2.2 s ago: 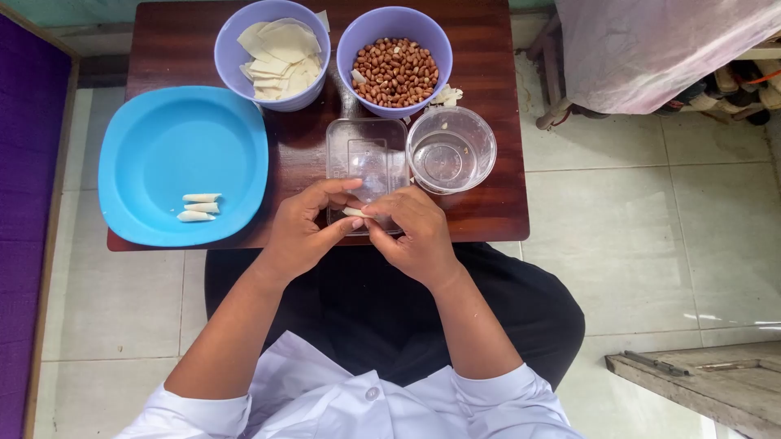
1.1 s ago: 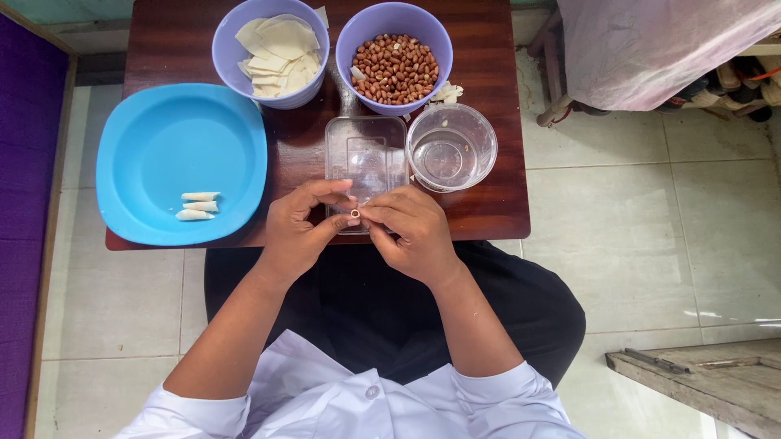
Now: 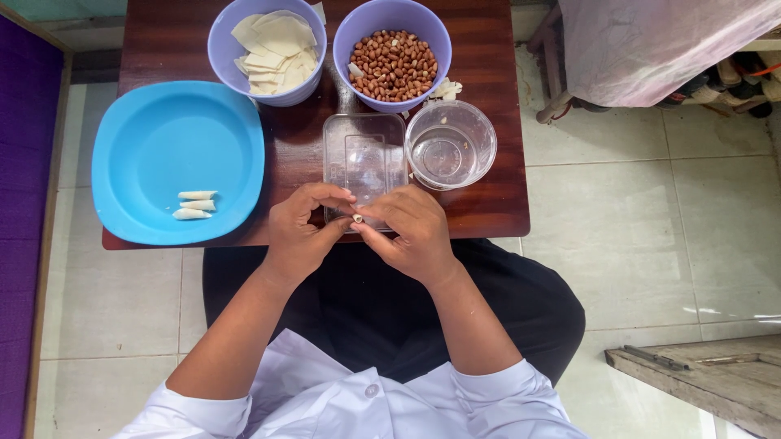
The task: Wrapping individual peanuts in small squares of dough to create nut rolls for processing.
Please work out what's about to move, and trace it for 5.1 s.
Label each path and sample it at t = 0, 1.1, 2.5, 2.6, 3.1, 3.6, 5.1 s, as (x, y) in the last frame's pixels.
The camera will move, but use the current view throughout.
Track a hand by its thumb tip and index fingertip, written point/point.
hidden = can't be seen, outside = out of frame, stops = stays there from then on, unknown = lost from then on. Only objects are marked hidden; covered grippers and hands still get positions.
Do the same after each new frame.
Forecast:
left hand: (358, 215)/(349, 192) (363, 221)/(356, 192) (354, 215)/(356, 184) (352, 216)/(355, 183) (354, 218)/(357, 185) (355, 218)/(359, 188) (357, 224)/(346, 174)

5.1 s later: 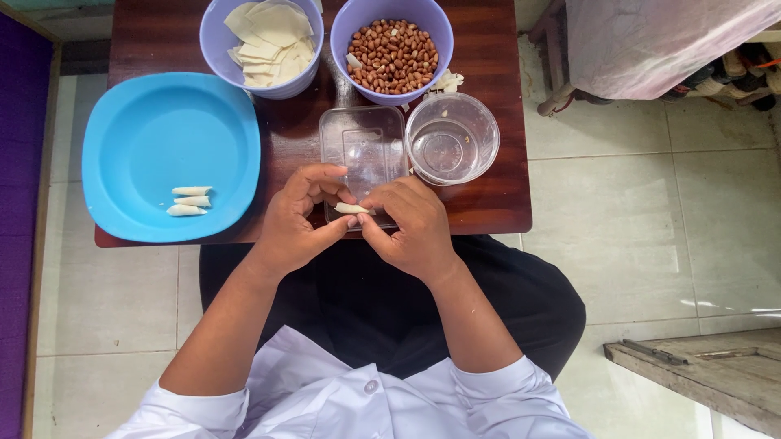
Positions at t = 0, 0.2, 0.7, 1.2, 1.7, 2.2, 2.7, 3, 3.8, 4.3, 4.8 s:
left hand: (356, 220)/(345, 169) (357, 219)/(347, 172) (357, 219)/(345, 173) (358, 221)/(351, 178) stops

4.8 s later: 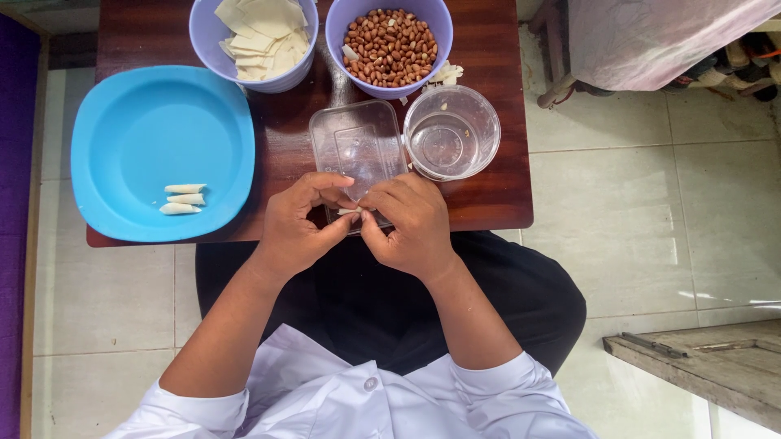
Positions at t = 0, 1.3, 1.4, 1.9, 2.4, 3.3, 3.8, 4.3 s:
left hand: (355, 216)/(351, 180) (350, 211)/(339, 168) (349, 212)/(337, 168) (355, 212)/(347, 172) (349, 199)/(348, 169) (354, 212)/(349, 175) (353, 208)/(353, 177) (350, 210)/(353, 182)

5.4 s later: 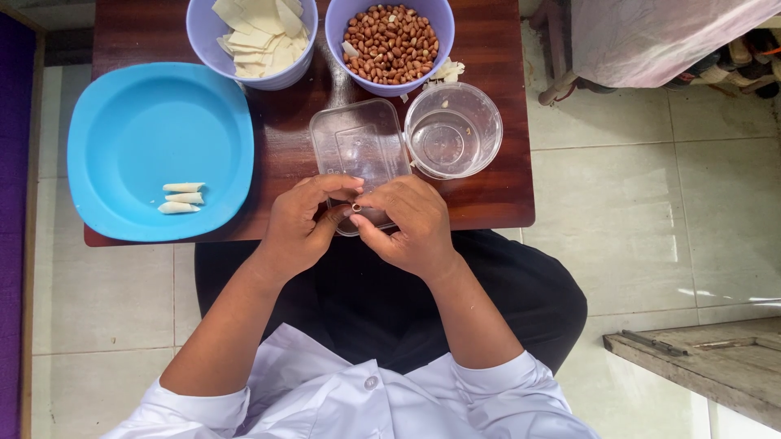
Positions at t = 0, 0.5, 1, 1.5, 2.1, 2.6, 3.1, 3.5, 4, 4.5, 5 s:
small white dough nut roll: (356, 209) (356, 208) (357, 208) (353, 202) (347, 204) (350, 213) (342, 240) (276, 254) (183, 238) (167, 172) (180, 167)
left hand: (352, 208)/(359, 183) (355, 208)/(362, 184) (356, 208)/(361, 181) (355, 210)/(341, 174) (349, 212)/(342, 176) (348, 225)/(348, 185) (335, 249)/(332, 215) (267, 264)/(249, 230) (182, 243)/(146, 208) (144, 181)/(148, 145) (159, 174)/(167, 158)
right hand: (348, 212)/(355, 203) (353, 209)/(354, 201) (356, 209)/(359, 206) (361, 202)/(362, 200) (349, 208)/(357, 203) (351, 219)/(357, 217) (337, 247)/(339, 241) (267, 268)/(261, 257) (168, 249)/(170, 239) (169, 174)/(166, 174) (184, 168)/(184, 167)

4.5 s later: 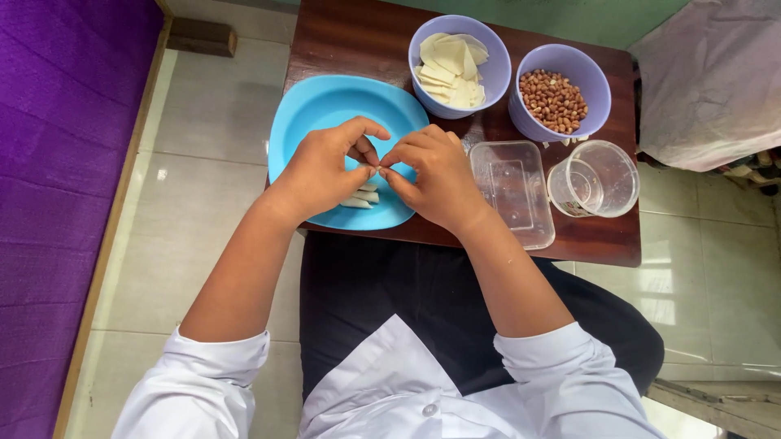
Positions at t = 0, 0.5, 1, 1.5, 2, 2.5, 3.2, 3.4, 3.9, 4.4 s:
small white dough nut roll: (377, 168) (365, 166) (365, 172) stops
left hand: (366, 172)/(387, 143) (349, 168)/(366, 156) (341, 170)/(351, 172) (331, 180)/(348, 179) (330, 182)/(353, 173) (371, 205)/(368, 158) (448, 294)/(451, 256) (460, 300)/(467, 264) (474, 143)/(486, 101) (471, 86)/(466, 58)
right hand: (383, 170)/(384, 170) (377, 167)/(378, 166) (383, 173)/(380, 171) (382, 178)/(378, 175) (386, 174)/(379, 173) (387, 197)/(384, 162) (490, 288)/(512, 265) (517, 308)/(525, 289) (511, 191)/(516, 143) (484, 108)/(480, 52)

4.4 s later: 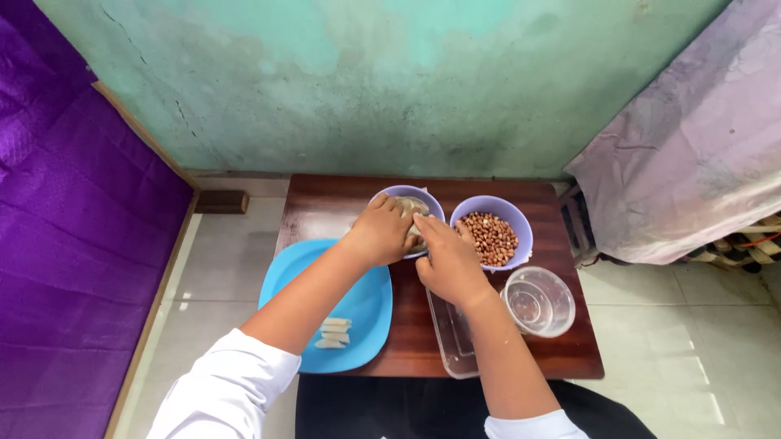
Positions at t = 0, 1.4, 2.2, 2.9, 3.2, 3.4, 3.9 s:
thin white dough square: hidden (414, 282) (460, 339) (465, 338) (457, 339) (454, 336) (459, 342)
clear rectangular plastic lid: (459, 327) (459, 327) (459, 327) (476, 322) (482, 325) (482, 325) (474, 330)
left hand: (418, 237)/(413, 214) (403, 286)/(413, 272) (454, 337)/(465, 322) (460, 338)/(462, 332) (455, 330)/(458, 334) (450, 326)/(454, 335) (461, 335)/(458, 334)
right hand: (426, 258)/(415, 217) (422, 285)/(418, 275) (465, 338)/(470, 330) (477, 338)/(483, 340) (478, 352)/(486, 352) (477, 358)/(485, 354) (472, 357)/(478, 352)

